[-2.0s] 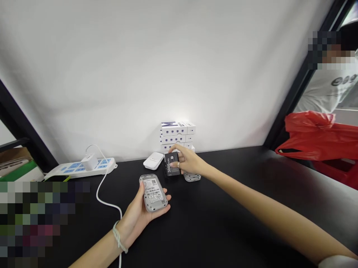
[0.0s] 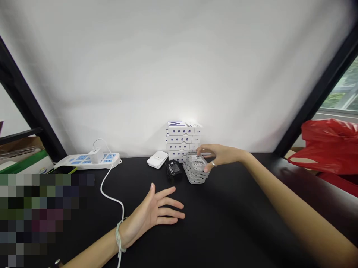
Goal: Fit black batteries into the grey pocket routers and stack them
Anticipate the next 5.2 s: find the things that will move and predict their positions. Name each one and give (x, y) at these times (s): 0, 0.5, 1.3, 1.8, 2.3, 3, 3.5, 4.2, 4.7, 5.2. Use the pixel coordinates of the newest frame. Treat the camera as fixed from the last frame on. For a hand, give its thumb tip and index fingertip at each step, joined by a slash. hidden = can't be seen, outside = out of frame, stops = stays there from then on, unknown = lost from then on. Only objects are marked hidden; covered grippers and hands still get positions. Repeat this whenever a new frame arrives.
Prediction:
grey pocket router: (196, 164) (196, 164) (160, 193) (162, 194) (161, 196) (213, 166) (212, 160) hidden hidden (208, 161)
grey pocket router: (197, 165) (197, 165) (197, 165) (197, 165) (197, 165) (197, 165) (197, 165) (197, 163) (191, 166) (160, 206)
black battery: (174, 167) (174, 167) (172, 171) (176, 167) (161, 194) (213, 162) (212, 157) hidden hidden (208, 159)
left hand: (155, 183)/(176, 187) (154, 183)/(176, 190) (151, 177)/(168, 182) (150, 177)/(168, 182) (148, 177)/(168, 182) (147, 177)/(172, 186) (152, 178)/(174, 189) (155, 183)/(174, 191) (157, 183)/(173, 191) (152, 177)/(169, 185)
right hand: (206, 169)/(199, 156) (200, 157)/(209, 161) (177, 179)/(176, 175) (172, 185)/(170, 158) (160, 212)/(154, 181) (230, 184)/(200, 161) (213, 171)/(203, 153) (205, 176)/(195, 152) (196, 180)/(185, 151) (172, 179)/(175, 167)

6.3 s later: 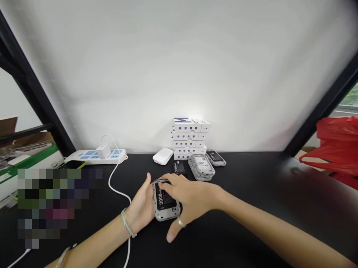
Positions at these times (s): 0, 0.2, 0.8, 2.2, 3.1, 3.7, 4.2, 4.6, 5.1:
grey pocket router: (166, 199) (173, 201) (229, 180) (230, 177) stops
grey pocket router: (202, 165) (202, 165) (202, 165) (161, 185) (163, 184) (172, 184) (217, 154) stops
black battery: (166, 197) (174, 197) (229, 178) (229, 174) stops
black battery: (180, 166) (180, 166) (180, 166) (178, 164) (163, 180) (172, 181) (218, 152) stops
left hand: (154, 171)/(169, 175) (155, 171)/(172, 176) (160, 175)/(179, 182) (152, 169)/(170, 176) (149, 166)/(168, 172) (151, 167)/(172, 169) (156, 168)/(174, 174) (158, 170)/(175, 176) (159, 170)/(175, 177)
right hand: (171, 239)/(158, 188) (180, 239)/(158, 175) (231, 196)/(218, 169) (170, 176)/(170, 165) (160, 193)/(154, 167) (183, 211)/(160, 169) (222, 165)/(209, 149) (218, 154)/(214, 146) (206, 181)/(198, 159)

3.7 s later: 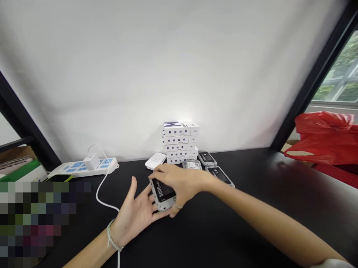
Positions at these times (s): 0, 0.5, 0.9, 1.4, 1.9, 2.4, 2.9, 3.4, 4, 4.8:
grey pocket router: (163, 192) (209, 155) stops
grey pocket router: (192, 165) (192, 165) (192, 165) (194, 171) (193, 174) (160, 198) (154, 194) (154, 195) (156, 201) (174, 222)
black battery: (163, 188) (209, 154) (206, 154) stops
black battery: hidden (175, 173) (175, 173) (175, 173) (175, 173) (175, 175) (176, 176) (156, 186) (158, 197) (174, 219)
left hand: (141, 176)/(163, 175) (145, 177)/(166, 180) (148, 178)/(167, 182) (149, 179)/(167, 183) (150, 178)/(166, 184) (148, 176)/(165, 181) (143, 175)/(161, 181) (140, 176)/(161, 180) (141, 177)/(161, 178) (171, 201)/(170, 189)
right hand: (175, 220)/(151, 177) (214, 166)/(201, 150) (208, 156)/(205, 148) (199, 184)/(191, 162) (194, 190)/(183, 157) (160, 199)/(156, 180) (178, 188)/(172, 170) (156, 205)/(146, 176) (161, 228)/(149, 188) (169, 258)/(164, 195)

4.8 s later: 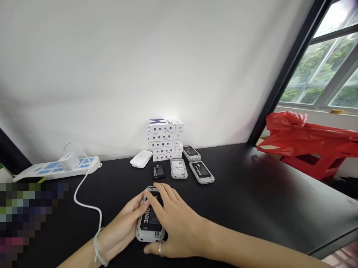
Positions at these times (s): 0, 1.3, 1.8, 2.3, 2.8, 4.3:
grey pocket router: (151, 216) (199, 171) stops
grey pocket router: (178, 168) (177, 172) (141, 198) (139, 198) (143, 198) hidden
black battery: (152, 213) (198, 168) stops
black battery: (159, 171) (159, 171) (157, 170) (162, 174) (144, 191) hidden
left hand: (152, 196)/(152, 185) (145, 192)/(158, 193) (140, 189)/(150, 185) (137, 188)/(148, 185) (130, 182)/(151, 185) (125, 182)/(155, 189)
right hand: (147, 251)/(145, 191) (180, 187)/(168, 156) (151, 179)/(148, 167) (157, 182)/(161, 163) (141, 211)/(138, 176) unknown

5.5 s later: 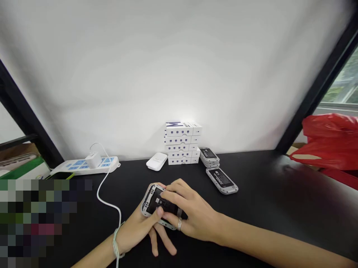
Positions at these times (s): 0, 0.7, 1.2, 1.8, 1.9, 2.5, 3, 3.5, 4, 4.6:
grey pocket router: (222, 181) (222, 181) (222, 181) (222, 181) (222, 181) (222, 181) (218, 182) (174, 195) (165, 201) (163, 200)
grey pocket router: (159, 206) (161, 220) (159, 211) (160, 221) (165, 218) (192, 175) (194, 179) stops
black battery: (222, 178) (222, 178) (222, 178) (222, 178) (222, 178) (219, 177) (218, 177) (176, 191) (166, 196) (168, 190)
black battery: (163, 204) (169, 213) (178, 176) (175, 175) stops
left hand: (165, 200)/(167, 194) (153, 191)/(173, 213) (147, 179)/(169, 194) (152, 182)/(174, 207) (151, 183)/(175, 203) (152, 184)/(169, 188) (151, 184)/(171, 190) (160, 191)/(173, 190) (155, 185)/(172, 191) (155, 183)/(172, 188)
right hand: (168, 217)/(159, 198) (163, 235)/(168, 200) (174, 172)/(178, 165) (174, 258)/(154, 188) (180, 247)/(161, 187) (194, 186)/(189, 173) (211, 180)/(223, 164) (177, 203)/(182, 183) (165, 221)/(160, 185) (174, 194)/(169, 174)

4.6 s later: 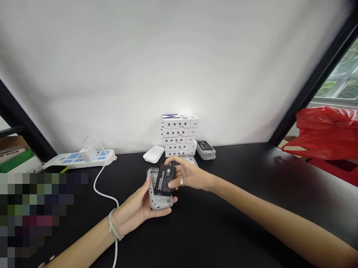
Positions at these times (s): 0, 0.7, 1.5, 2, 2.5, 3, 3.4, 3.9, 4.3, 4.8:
grey pocket router: (160, 190) (156, 189) (192, 163) stops
grey pocket router: (205, 147) (205, 147) (205, 147) (206, 147) (195, 164) (158, 201) (153, 193) (154, 195) (154, 195) (192, 160)
black battery: (165, 180) (173, 161) (174, 162) (174, 162) (174, 162) (174, 162) hidden hidden hidden hidden
black battery: (205, 145) (205, 145) (205, 145) (206, 145) (196, 161) (162, 197) (162, 187) (174, 158) stops
left hand: (153, 174)/(169, 178) (152, 177)/(166, 179) (154, 176)/(167, 179) (155, 179)/(168, 181) (156, 179)/(170, 183) (158, 178)/(170, 184) (148, 175)/(167, 182) (152, 176)/(166, 184) (152, 176)/(169, 186) (147, 176)/(171, 183)
right hand: (171, 184)/(167, 166) (172, 164)/(169, 159) (194, 174)/(185, 160) (206, 158)/(202, 138) (197, 186)/(191, 151) (171, 245)/(159, 182) (165, 214)/(165, 175) (173, 160)/(173, 153) (169, 198)/(157, 166) (197, 174)/(198, 156)

